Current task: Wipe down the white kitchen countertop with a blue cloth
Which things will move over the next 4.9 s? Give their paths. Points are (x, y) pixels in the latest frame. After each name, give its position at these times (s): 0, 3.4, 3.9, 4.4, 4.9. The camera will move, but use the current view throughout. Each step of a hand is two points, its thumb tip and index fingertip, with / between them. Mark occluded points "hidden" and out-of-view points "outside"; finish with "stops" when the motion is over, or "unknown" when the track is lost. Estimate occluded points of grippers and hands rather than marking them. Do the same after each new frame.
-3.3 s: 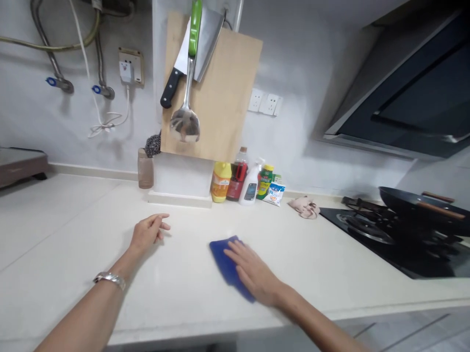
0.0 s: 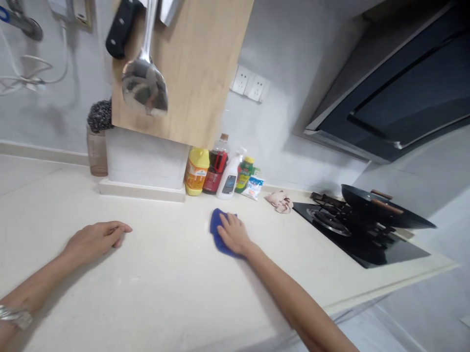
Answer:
blue cloth: (225, 233) (240, 215) (208, 283) (272, 324) (272, 329)
right hand: (218, 227)/(221, 215) (236, 216)/(238, 207) (194, 288)/(196, 252) (280, 348)/(270, 301) outside/(266, 309)

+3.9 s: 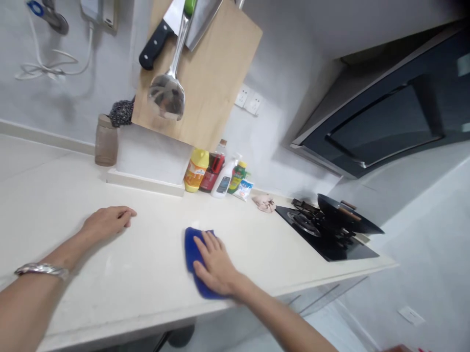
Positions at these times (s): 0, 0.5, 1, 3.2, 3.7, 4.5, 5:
blue cloth: (204, 262) (254, 293) (253, 296) hidden (232, 220) (191, 268) (190, 270)
right hand: (193, 266)/(195, 238) (258, 310)/(253, 276) (247, 314)/(250, 282) unknown

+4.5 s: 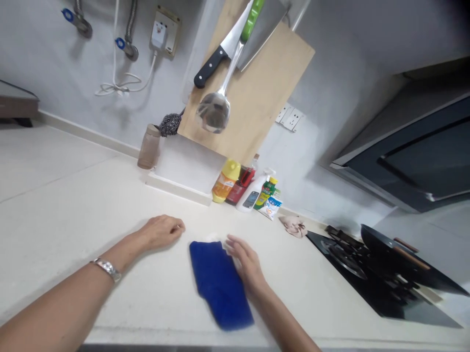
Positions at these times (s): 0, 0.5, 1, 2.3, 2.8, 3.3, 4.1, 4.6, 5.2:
blue cloth: (220, 284) (219, 286) (212, 251) (197, 245) (197, 246) (197, 247) (198, 247) (197, 247) (201, 249)
left hand: (180, 230)/(182, 235) (193, 252)/(196, 249) (201, 227)/(200, 227) (184, 234)/(185, 230) (182, 224)/(183, 223) (179, 221)/(181, 221) (178, 218)/(179, 219) (176, 218)/(174, 220) (162, 204)/(161, 201)
right hand: (233, 244)/(224, 239) (217, 251)/(218, 244) (234, 233)/(233, 228) unknown

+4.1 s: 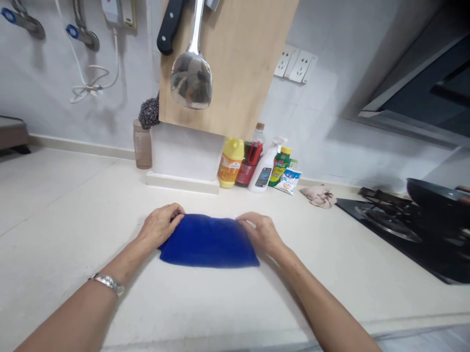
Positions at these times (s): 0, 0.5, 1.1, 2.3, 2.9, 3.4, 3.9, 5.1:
blue cloth: (209, 242) (209, 241) (210, 244) (330, 227) (273, 229) (243, 293) (287, 249) (139, 189)
left hand: (181, 215)/(183, 216) (180, 216)/(179, 217) (161, 204)/(162, 201) (215, 256)/(217, 262) (194, 234)/(197, 242) (164, 226)/(171, 231) unknown
right hand: (242, 220)/(236, 221) (242, 220)/(241, 223) (192, 257)/(180, 236) (308, 211)/(311, 208) (252, 216)/(256, 207) (221, 307)/(206, 270) (261, 233)/(260, 221) (112, 185)/(126, 177)

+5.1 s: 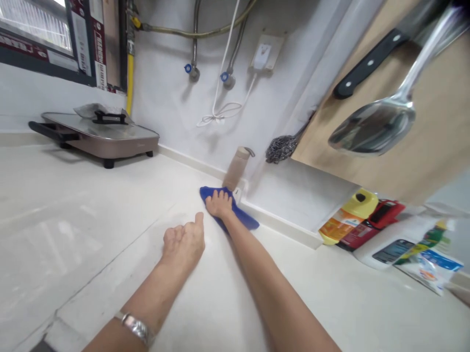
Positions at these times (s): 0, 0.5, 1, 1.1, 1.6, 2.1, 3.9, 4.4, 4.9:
blue cloth: (227, 208) (225, 235) outside outside outside outside outside hidden hidden
left hand: (193, 231)/(198, 216) (191, 216)/(190, 205) (192, 218)/(188, 211) (193, 220)/(188, 213) (193, 232)/(192, 226) (225, 240)/(227, 233) (390, 326)/(355, 307) unknown
right hand: (209, 197)/(217, 192) (188, 239)/(188, 219) outside outside outside outside outside outside outside

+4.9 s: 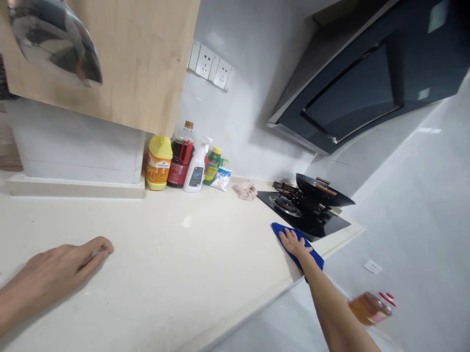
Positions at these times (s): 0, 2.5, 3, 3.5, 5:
blue cloth: (297, 246) (238, 208) (269, 220) (293, 248) (60, 256)
right hand: (281, 231)/(286, 228) (222, 203)/(224, 197) (253, 209)/(256, 205) (272, 230)/(277, 226) outside/(17, 236)

